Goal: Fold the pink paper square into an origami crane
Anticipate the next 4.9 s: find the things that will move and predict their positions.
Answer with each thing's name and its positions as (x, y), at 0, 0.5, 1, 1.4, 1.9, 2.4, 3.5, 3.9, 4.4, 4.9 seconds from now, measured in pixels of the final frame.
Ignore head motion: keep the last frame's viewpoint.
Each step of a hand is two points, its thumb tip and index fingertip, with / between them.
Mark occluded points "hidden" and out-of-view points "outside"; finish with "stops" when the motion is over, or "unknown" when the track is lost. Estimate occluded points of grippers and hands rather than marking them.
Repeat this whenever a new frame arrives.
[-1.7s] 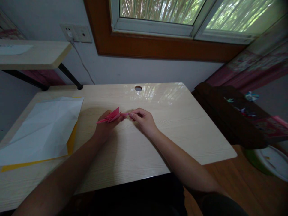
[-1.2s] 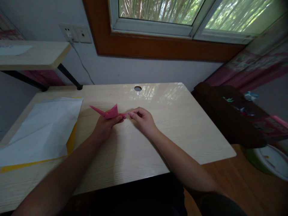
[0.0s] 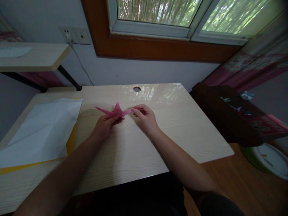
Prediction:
pink paper origami crane: (117, 112) (119, 111) (118, 110) (119, 110) (120, 110) (119, 110) (120, 110) (119, 110) (119, 109) (126, 114)
left hand: (120, 116)/(120, 115) (119, 115)/(119, 115) (116, 115)/(115, 114) (117, 115)/(115, 114) (117, 116)/(116, 114) (117, 115)/(115, 114) (118, 115)/(116, 114) (117, 115)/(116, 114) (116, 114)/(116, 115) (123, 120)/(123, 121)
right hand: (134, 109)/(134, 109) (134, 110)/(135, 114) (136, 108)/(136, 110) (135, 108)/(136, 110) (137, 109)/(137, 112) (136, 108)/(136, 112) (137, 108)/(137, 113) (137, 108)/(137, 113) (127, 117)/(126, 116) (129, 117)/(128, 117)

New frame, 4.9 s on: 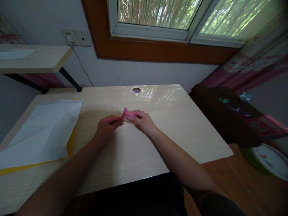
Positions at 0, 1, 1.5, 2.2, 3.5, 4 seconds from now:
right hand: (129, 117)/(129, 118) (129, 121)/(129, 114) (130, 121)/(133, 116) (130, 121)/(132, 114) (129, 124)/(129, 114) (128, 125)/(131, 116)

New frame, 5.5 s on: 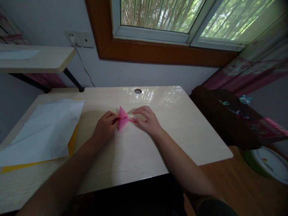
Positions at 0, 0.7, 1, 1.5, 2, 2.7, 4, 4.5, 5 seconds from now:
left hand: (118, 120)/(121, 118) (122, 122)/(122, 118) (122, 120)/(121, 119) (119, 115)/(118, 115) (122, 122)/(124, 120) (125, 122)/(124, 122) (121, 119)/(119, 119) (118, 117)/(117, 119) (117, 117)/(117, 117)
right hand: (134, 118)/(134, 114) (130, 125)/(130, 123) (131, 124)/(129, 120) (132, 123)/(127, 116) (131, 120)/(130, 112) (130, 119)/(131, 120) (139, 110)/(139, 114) (138, 110)/(138, 110) (129, 120)/(131, 120)

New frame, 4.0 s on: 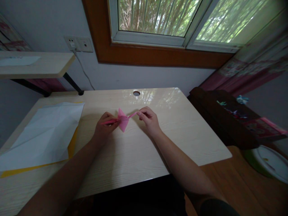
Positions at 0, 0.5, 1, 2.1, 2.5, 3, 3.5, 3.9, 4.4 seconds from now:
pink paper origami crane: (123, 120) (121, 119) (120, 117) (129, 115) (130, 115) (124, 123) stops
left hand: (120, 121)/(118, 122) (117, 120)/(116, 121) (116, 119)/(116, 120) (124, 129)/(129, 123) (123, 122)/(121, 119) (122, 123)/(122, 120) (123, 125)/(121, 123) stops
right hand: (138, 112)/(138, 116) (137, 112)/(136, 112) (128, 122)/(130, 122) (133, 117)/(133, 116) (133, 118)/(133, 117) (128, 126)/(127, 126) (129, 126)/(128, 125) (127, 129)/(130, 125) (129, 126)/(127, 122)

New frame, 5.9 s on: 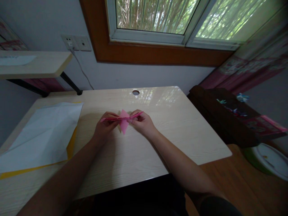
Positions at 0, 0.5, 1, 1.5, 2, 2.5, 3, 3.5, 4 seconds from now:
pink paper origami crane: (124, 119) (124, 120) (124, 120) (125, 121) (125, 122) (125, 127) (126, 124) (127, 123) (128, 122)
right hand: (128, 121)/(131, 118) (128, 119)/(131, 115) (127, 120)/(129, 120) (129, 121)/(130, 120) (128, 122)/(130, 121) (127, 125)/(131, 124) (129, 123)/(132, 124) (130, 122)/(135, 123) (131, 121)/(135, 122)

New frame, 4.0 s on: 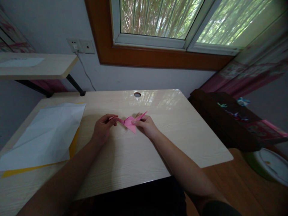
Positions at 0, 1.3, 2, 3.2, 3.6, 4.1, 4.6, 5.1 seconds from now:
pink paper origami crane: (130, 123) (129, 123) (127, 126) (126, 128) (127, 128) (127, 129) (123, 124) (126, 123)
left hand: (117, 119)/(117, 117) (117, 119)/(116, 121) (124, 125)/(124, 123) (124, 125)/(124, 124) (125, 125)/(124, 125) (125, 125)/(124, 126) (121, 121)/(120, 122) (123, 122)/(122, 120)
right hand: (133, 122)/(136, 124) (133, 123)/(135, 123) (129, 125)/(132, 125) (128, 125)/(131, 127) (128, 124)/(128, 125) (128, 124)/(128, 125) (128, 123)/(129, 117) (130, 121)/(131, 120)

